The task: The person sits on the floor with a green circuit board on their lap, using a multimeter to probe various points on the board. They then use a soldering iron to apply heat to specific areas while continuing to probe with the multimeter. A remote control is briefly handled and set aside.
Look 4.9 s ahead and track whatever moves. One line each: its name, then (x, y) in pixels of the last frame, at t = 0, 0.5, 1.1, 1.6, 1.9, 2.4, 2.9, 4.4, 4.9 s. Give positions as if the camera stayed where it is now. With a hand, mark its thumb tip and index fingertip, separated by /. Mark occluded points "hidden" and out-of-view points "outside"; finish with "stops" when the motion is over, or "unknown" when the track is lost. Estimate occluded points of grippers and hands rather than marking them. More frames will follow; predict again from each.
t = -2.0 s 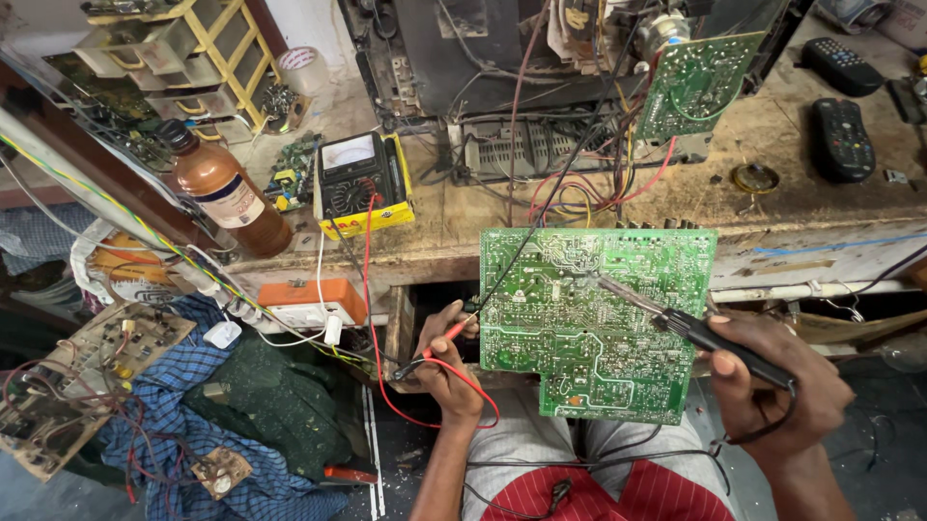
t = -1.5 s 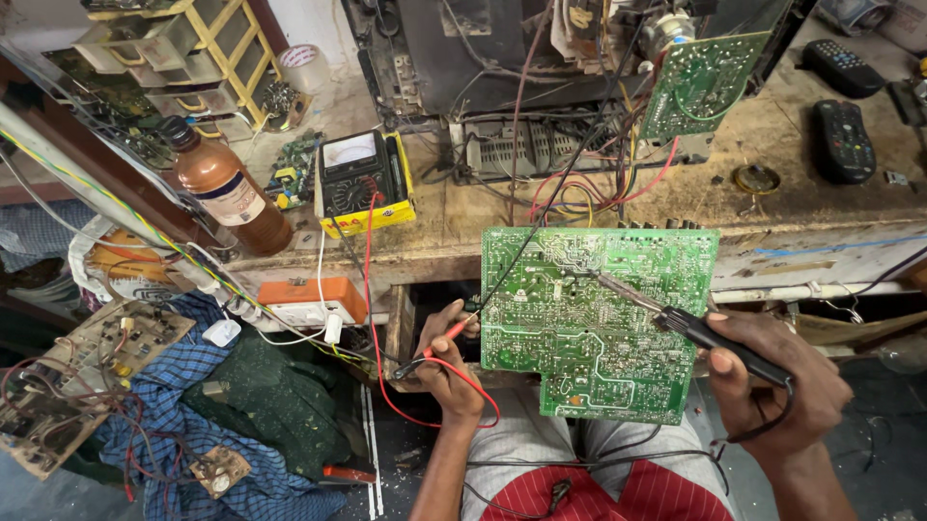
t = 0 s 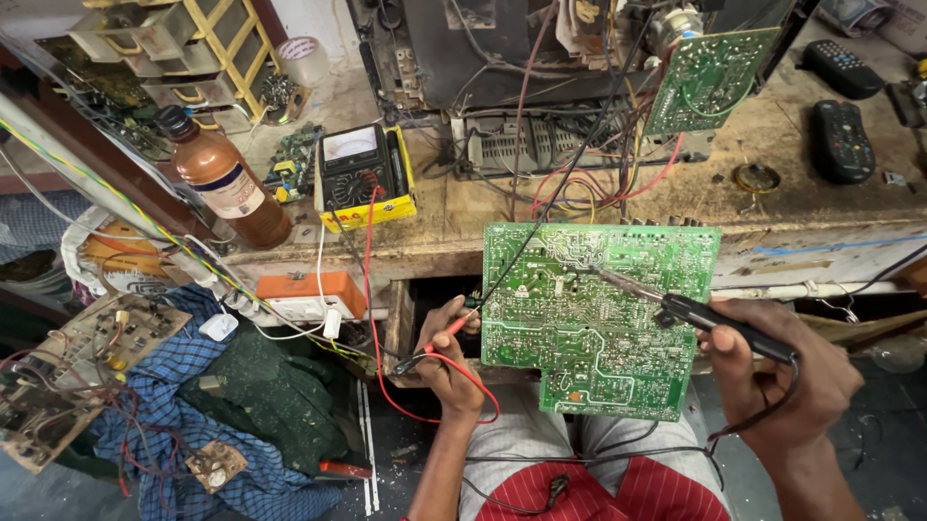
black-handled soldering iron: (695, 313) (698, 310) (698, 307) (692, 314) (693, 314) (683, 316) (730, 323) (716, 294) (717, 296)
red multimeter probe: (449, 331) (448, 331) (448, 330) (448, 331) (448, 332) (430, 331) (433, 341) (448, 335) (450, 334)
left hand: (442, 331)/(460, 300) (441, 331)/(459, 299) (442, 332)/(460, 298) (443, 333)/(459, 300) (441, 333)/(459, 301) (417, 327)/(435, 304) (435, 331)/(447, 312) (439, 339)/(459, 303) (439, 339)/(461, 303)
right hand: (722, 319)/(729, 297) (727, 313)/(732, 294) (731, 314)/(731, 294) (722, 318)/(728, 299) (720, 321)/(726, 301) (707, 342)/(721, 322) (784, 331)/(770, 320) (784, 304)/(749, 305) (786, 309)/(756, 307)

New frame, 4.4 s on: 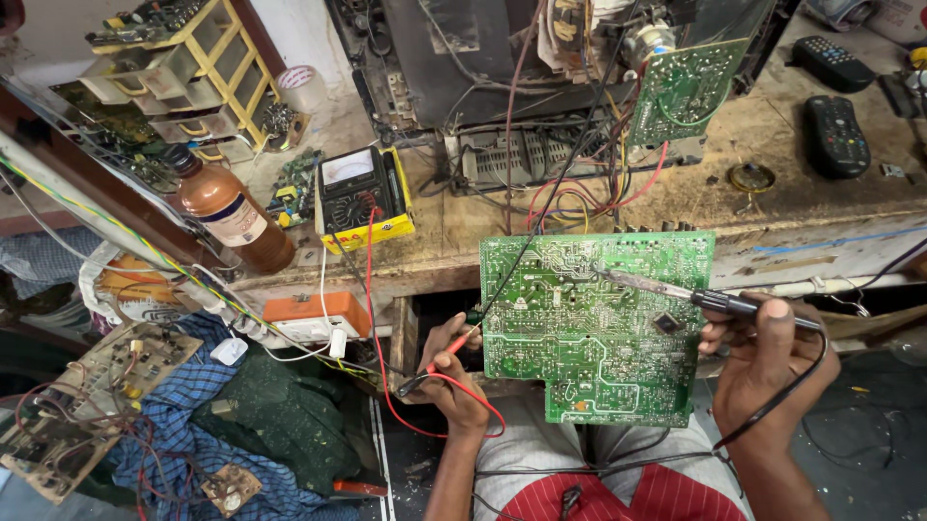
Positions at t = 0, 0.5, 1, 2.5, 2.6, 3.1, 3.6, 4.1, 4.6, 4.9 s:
right hand: (780, 307)/(746, 309) (782, 313)/(754, 311) (775, 322)/(753, 316) (788, 315)/(756, 310) (787, 315)/(756, 312) (779, 314)/(749, 312) (775, 311)/(741, 317) (775, 312)/(739, 317) (789, 317)/(750, 317) (791, 329)/(751, 328)

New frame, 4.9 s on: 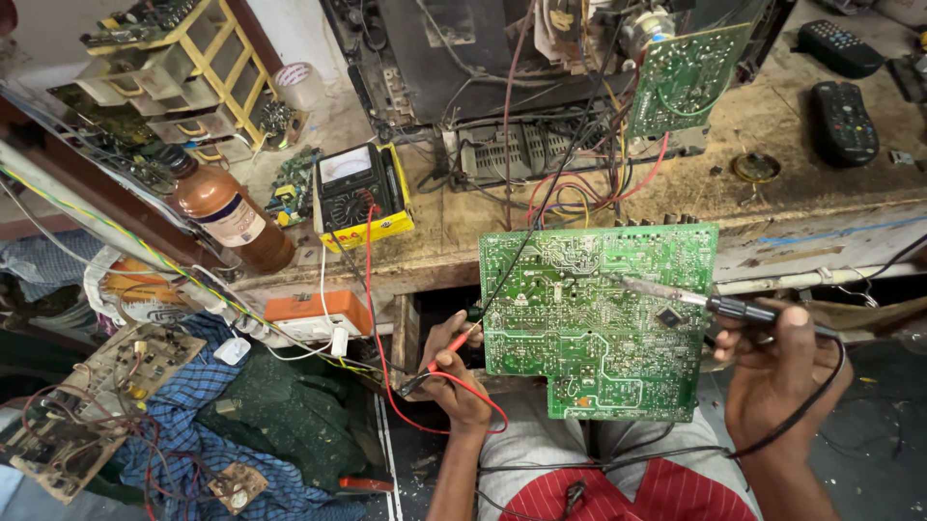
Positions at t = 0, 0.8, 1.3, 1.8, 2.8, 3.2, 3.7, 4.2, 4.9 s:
black-handled soldering iron: (727, 307) (764, 329) (785, 334) (741, 335) (718, 320) (706, 328) (699, 332) (684, 336) (669, 347)
right hand: (798, 321)/(757, 321) (814, 323)/(804, 336) (833, 326)/(805, 332) (829, 351)/(785, 344) (789, 342)/(754, 323) (767, 353)/(744, 329) (746, 359)/(732, 332) (721, 367)/(723, 336) (687, 382)/(702, 352)

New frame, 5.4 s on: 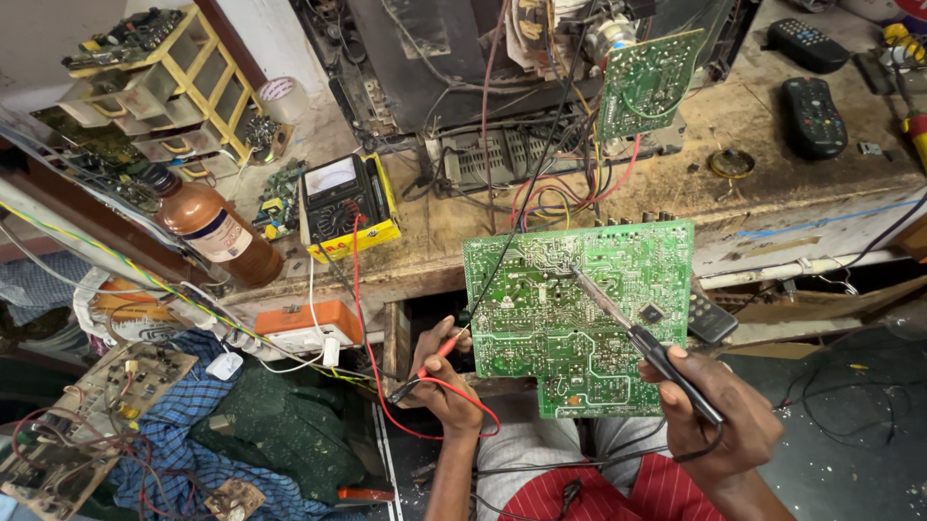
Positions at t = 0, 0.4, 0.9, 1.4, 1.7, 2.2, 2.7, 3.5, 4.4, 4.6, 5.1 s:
black-handled soldering iron: (647, 344) (706, 327) (617, 215) (544, 195) (545, 194) (546, 198) (542, 213) (544, 220) stops
right hand: (664, 380)/(679, 347) (746, 364)/(750, 333) (638, 205)/(613, 147) (529, 183)/(507, 133) (532, 181)/(510, 131) (536, 188)/(509, 141) (537, 205)/(497, 162) (556, 205)/(495, 171) (569, 202)/(498, 168) (567, 203)/(501, 168) (578, 199)/(503, 166)

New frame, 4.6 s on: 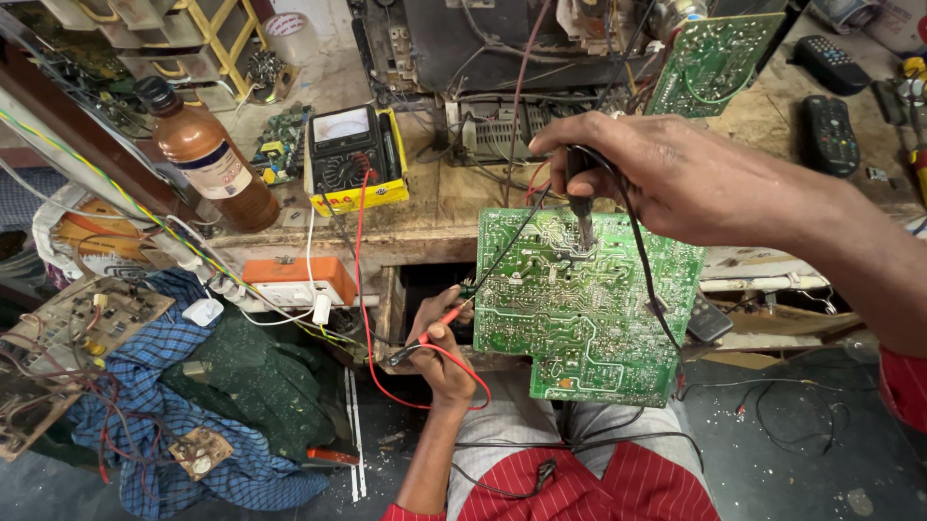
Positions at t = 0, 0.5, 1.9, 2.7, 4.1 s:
black-handled soldering iron: (579, 197) (583, 195) (585, 197) (589, 192) (873, 308)
right hand: (603, 182)/(544, 135) (615, 178)/(547, 134) (616, 179)/(552, 134) (619, 176)/(558, 127) (922, 335)/(913, 334)

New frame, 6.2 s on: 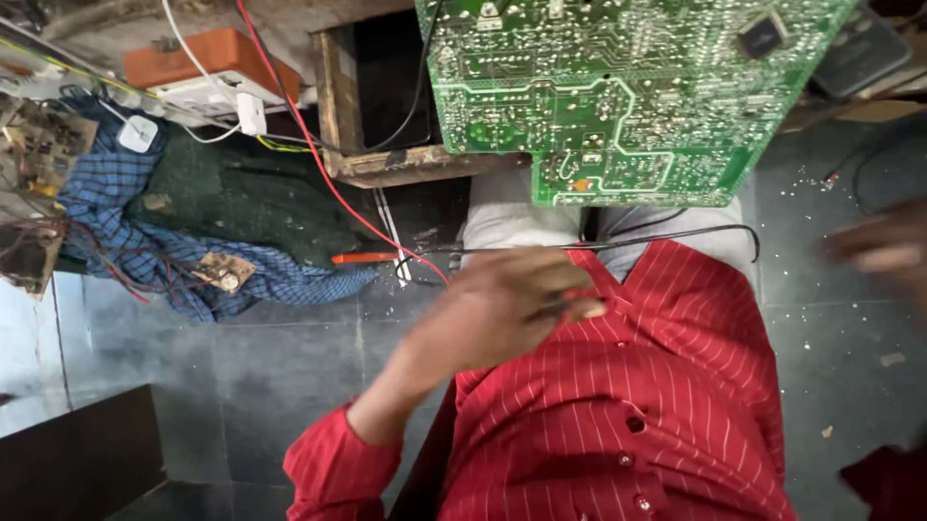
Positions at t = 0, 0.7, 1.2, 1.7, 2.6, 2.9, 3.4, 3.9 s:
red multimeter probe: (558, 304) (739, 253) (677, 257) (663, 256) (669, 252) (678, 251) (663, 253) (663, 253)
black power plug with cord: hidden (552, 280) (549, 249) (238, 144) (199, 123) (209, 113) (214, 122) (198, 114)
dark remote control with pale buttons: (860, 51) (860, 51) (860, 51) (860, 51) (860, 51) (860, 51) (860, 51) outside
left hand: (569, 309)/(567, 293) (541, 315)/(535, 292) (555, 275)/(549, 267) (231, 159)/(241, 165) (182, 104)/(196, 109) (195, 96)/(197, 109) (205, 102)/(203, 119) (197, 134)/(172, 119)

